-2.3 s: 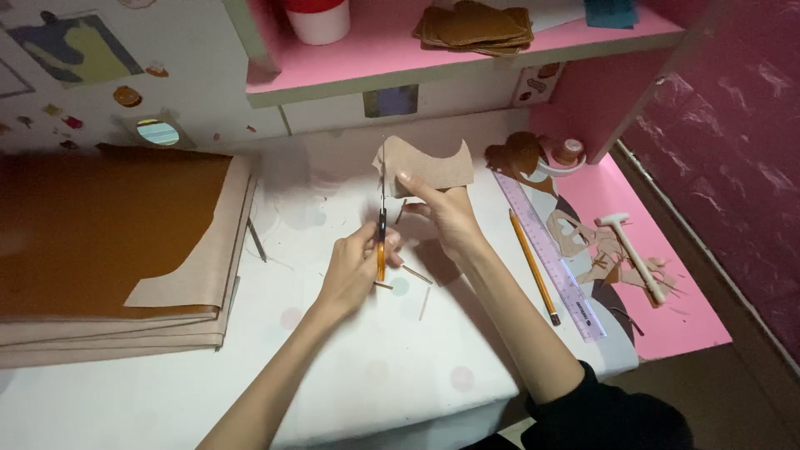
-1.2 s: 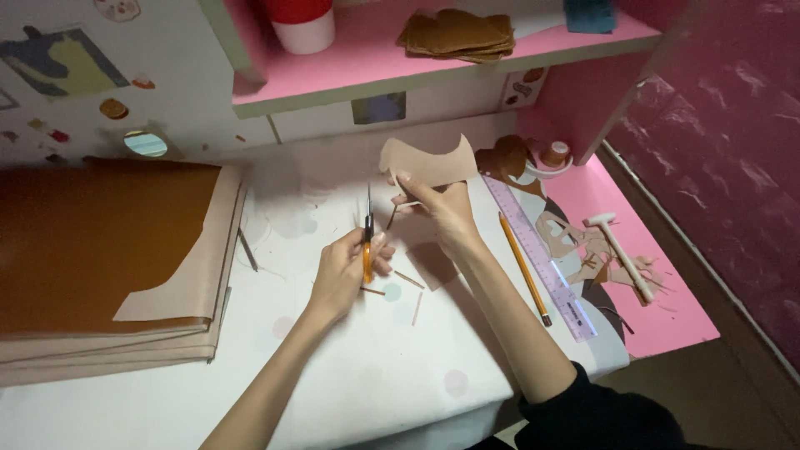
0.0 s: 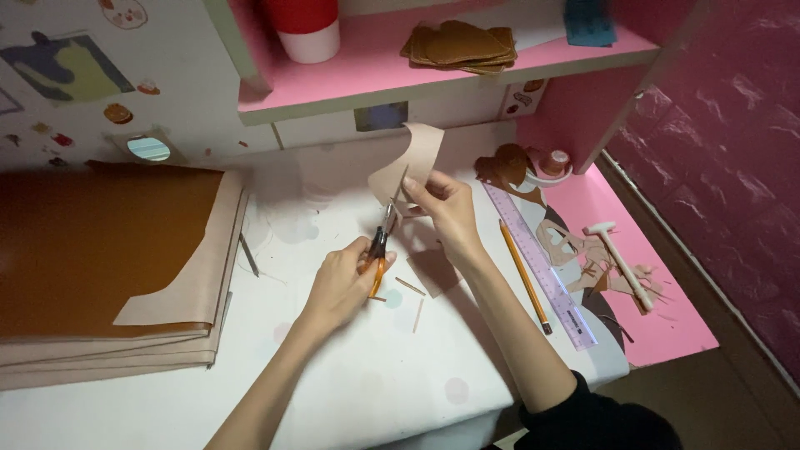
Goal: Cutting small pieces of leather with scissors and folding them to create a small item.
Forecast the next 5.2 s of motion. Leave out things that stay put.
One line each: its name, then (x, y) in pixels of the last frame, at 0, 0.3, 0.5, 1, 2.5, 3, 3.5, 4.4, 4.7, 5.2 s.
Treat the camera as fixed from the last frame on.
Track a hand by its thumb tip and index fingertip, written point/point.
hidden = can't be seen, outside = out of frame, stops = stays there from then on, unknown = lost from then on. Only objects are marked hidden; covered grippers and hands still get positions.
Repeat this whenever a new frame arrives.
brown leather strip with beige back: (416, 160) (418, 162) (416, 161) (414, 162) (419, 162) (404, 170) (407, 169) (402, 174) (402, 173) (410, 176)
left hand: (390, 261)/(382, 266) (387, 264)/(387, 270) (387, 261)/(387, 267) (384, 263)/(389, 267) (392, 263)/(390, 282) (384, 262)/(380, 270) (384, 262)/(383, 266) (380, 254)/(384, 270) (390, 252)/(389, 273) (387, 257)/(390, 278)

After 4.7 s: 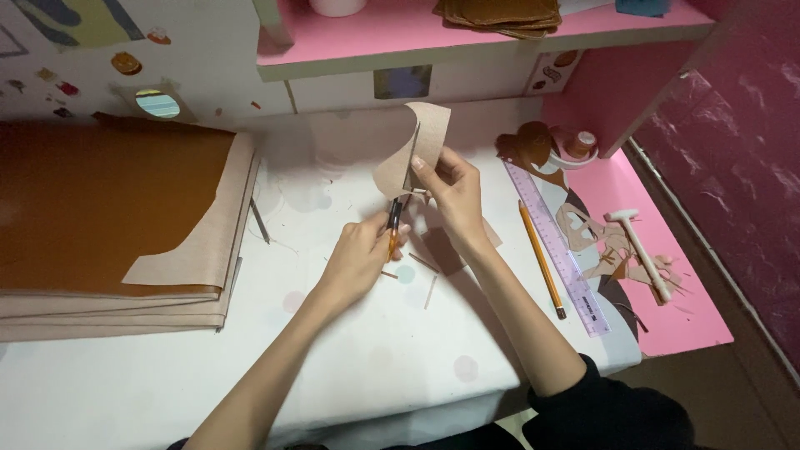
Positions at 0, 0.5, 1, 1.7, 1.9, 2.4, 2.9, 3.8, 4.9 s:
orange-handled scissors: (398, 207) (401, 207) (396, 207) (394, 205) (394, 207) (395, 205) (390, 204) (383, 201) (151, 202)
brown leather strip with beige back: (425, 144) (433, 147) (422, 155) (417, 159) (419, 158) (418, 158) (406, 169) (411, 163) (421, 161)
left hand: (407, 226)/(404, 248) (404, 231)/(404, 253) (405, 231)/(400, 238) (406, 222)/(401, 244) (409, 220)/(406, 244) (408, 221)/(407, 246) (405, 217)/(403, 239) (399, 214)/(401, 222) (135, 221)/(123, 216)
right hand: (408, 159)/(409, 153) (422, 150)/(422, 146) (405, 162)/(410, 168) (400, 165)/(404, 170) (408, 167)/(411, 170) (403, 163)/(406, 170) (396, 176)/(402, 183) (410, 164)/(414, 183) (440, 164)/(424, 159)

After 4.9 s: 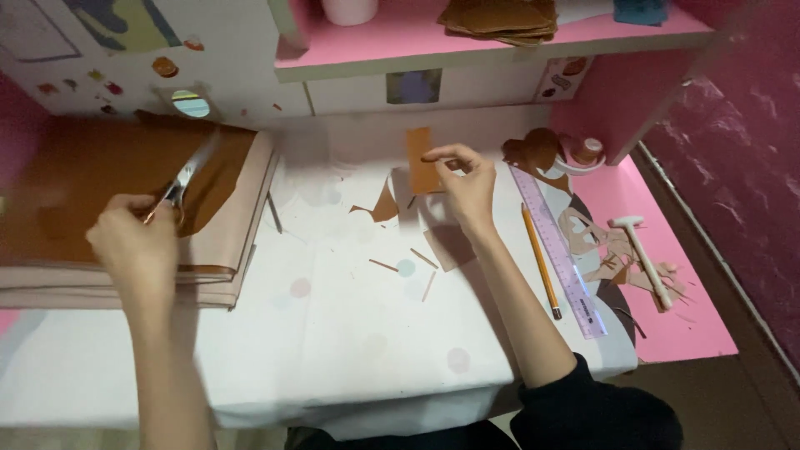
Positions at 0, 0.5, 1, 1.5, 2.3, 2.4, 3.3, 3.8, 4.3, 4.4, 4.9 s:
orange-handled scissors: (176, 189) (169, 226) stops
brown leather strip with beige back: (422, 160) (436, 160) (455, 156) (466, 148) (391, 181) (390, 183) (380, 189) (383, 185) (394, 184) (412, 172) (408, 153)
notched brown leather piece: hidden hidden hidden hidden (360, 164) (372, 166) (373, 171) (380, 169) (373, 189) (376, 206) (386, 220)
left hand: (162, 205)/(152, 201) (264, 234)/(271, 231) (307, 265)/(300, 249) (88, 197)/outside (344, 185)/(354, 177) (350, 188)/(361, 182) (355, 184)/(375, 190) (365, 187)/(368, 200) (349, 194)/(353, 194) (354, 204)/(356, 201) (225, 182)/(228, 176)
right hand: (441, 163)/(425, 158) (453, 157)/(442, 149) (458, 155)/(461, 148) (464, 144)/(480, 164) (393, 182)/(402, 184) (386, 184)/(397, 179) (386, 193)/(411, 163) (398, 185)/(410, 168) (403, 184)/(410, 170) (424, 169)/(431, 161) (414, 174)/(422, 162)

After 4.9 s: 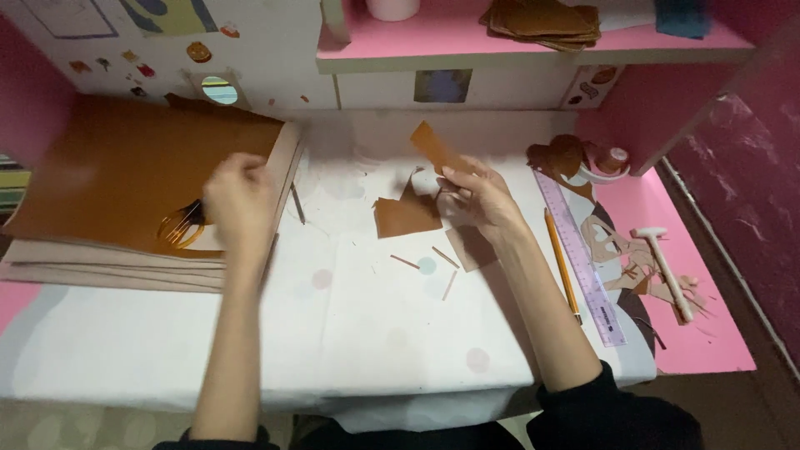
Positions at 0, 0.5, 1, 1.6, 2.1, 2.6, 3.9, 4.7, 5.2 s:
orange-handled scissors: (191, 216) (201, 212) (286, 214) (386, 231) (381, 229) (390, 227) (387, 230) (224, 207) (218, 206)
brown leather strip with beige back: (438, 151) (445, 155) (455, 165) (446, 179) (431, 177) (433, 177) (438, 179) (425, 202) (419, 212)
left hand: (255, 170)/(257, 164) (188, 235)/(178, 235) (280, 242)/(268, 243) (378, 265)/(381, 252) (373, 258)/(371, 249) (382, 254)/(383, 249) (377, 252)/(386, 257) (200, 203)/(197, 207) (381, 213)/(382, 213)
right hand: (443, 172)/(450, 161) (438, 171)/(444, 179) (432, 173)/(436, 170) (420, 182)/(441, 183) (420, 177)/(418, 187) (419, 175)/(424, 191) (416, 181)/(418, 190) (437, 205)/(427, 206) (421, 215)/(426, 213)

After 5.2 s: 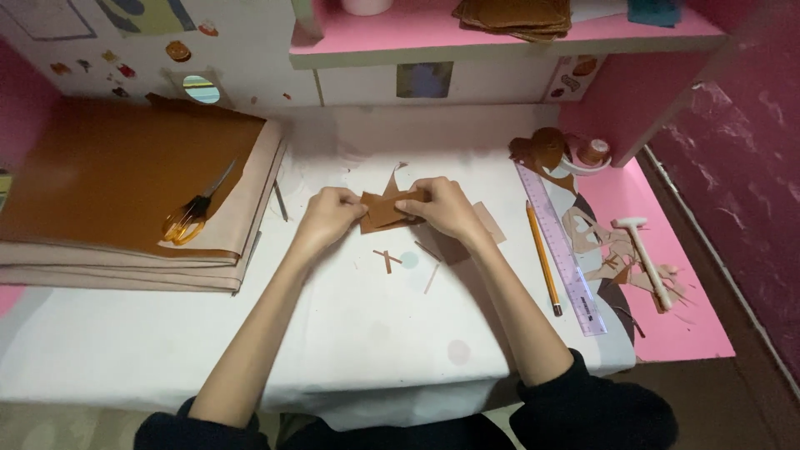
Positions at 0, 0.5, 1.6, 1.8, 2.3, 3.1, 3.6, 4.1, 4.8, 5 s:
orange-handled scissors: (198, 206) (198, 206) (198, 206) (198, 206) (198, 206) (198, 206) (198, 206) (198, 206) (197, 209) (190, 227)
brown leather strip with beige back: (398, 206) (399, 195) (387, 194) (388, 192) (388, 194) (380, 194) (381, 197) (386, 205) (370, 215) (380, 209)
notched brown leather piece: (386, 216) (391, 187) (384, 183) (384, 183) (385, 184) (376, 186) (378, 189) (378, 201) (378, 222) (378, 222)
left hand: (361, 209)/(363, 208) (363, 195)/(375, 199) (363, 196)/(361, 189) (362, 194)/(360, 188) (364, 195)/(365, 197) (355, 203)/(354, 204) (354, 194)/(362, 198) (354, 201)/(360, 208) (187, 230)/(182, 225) (188, 254)/(174, 270)
right hand: (400, 209)/(405, 207) (395, 192)/(402, 188) (404, 183)/(408, 183) (402, 186)/(406, 183) (409, 190)/(411, 182) (406, 178)/(404, 188) (404, 203)/(404, 190) (393, 201)/(410, 153) (370, 227)/(384, 223) (378, 206)/(388, 206)

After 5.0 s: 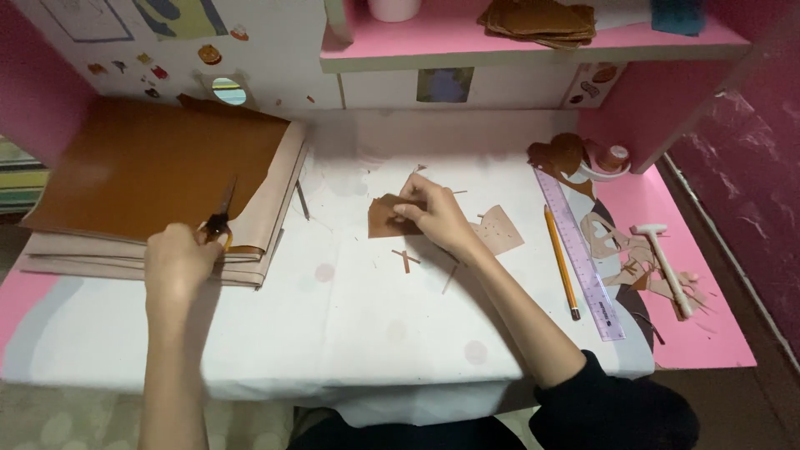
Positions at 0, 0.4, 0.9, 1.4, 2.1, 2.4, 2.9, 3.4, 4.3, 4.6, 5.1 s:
orange-handled scissors: (218, 222) (339, 234) (383, 238) (382, 244) (362, 232) (327, 225) (303, 228) stops
brown leather strip with beige back: (400, 210) (410, 189) (419, 186) (419, 190) (421, 190) (410, 204) (397, 220) (397, 195) (395, 191) (394, 189) (393, 185)
notched brown leather piece: (391, 220) (391, 220) (391, 220) (391, 220) (391, 220) (391, 220) (395, 215) (399, 182) (395, 177) (393, 177) (391, 170)
left hand: (213, 249)/(200, 264) (356, 254)/(346, 250) (373, 264)/(369, 260) (366, 265)/(371, 267) (352, 250)/(350, 245) (302, 233)/(300, 234) (382, 209)/(376, 216) (384, 193)/(381, 182) (379, 194)/(378, 187) (374, 193)/(373, 186) (373, 190)/(372, 183)
right hand: (398, 207)/(408, 207) (404, 192)/(401, 196) (405, 195)/(404, 195) (405, 199)/(402, 199) (407, 196)/(403, 197) (413, 206)/(405, 199) (398, 227)/(402, 207) (412, 193)/(439, 160) (415, 184)/(413, 185) stops

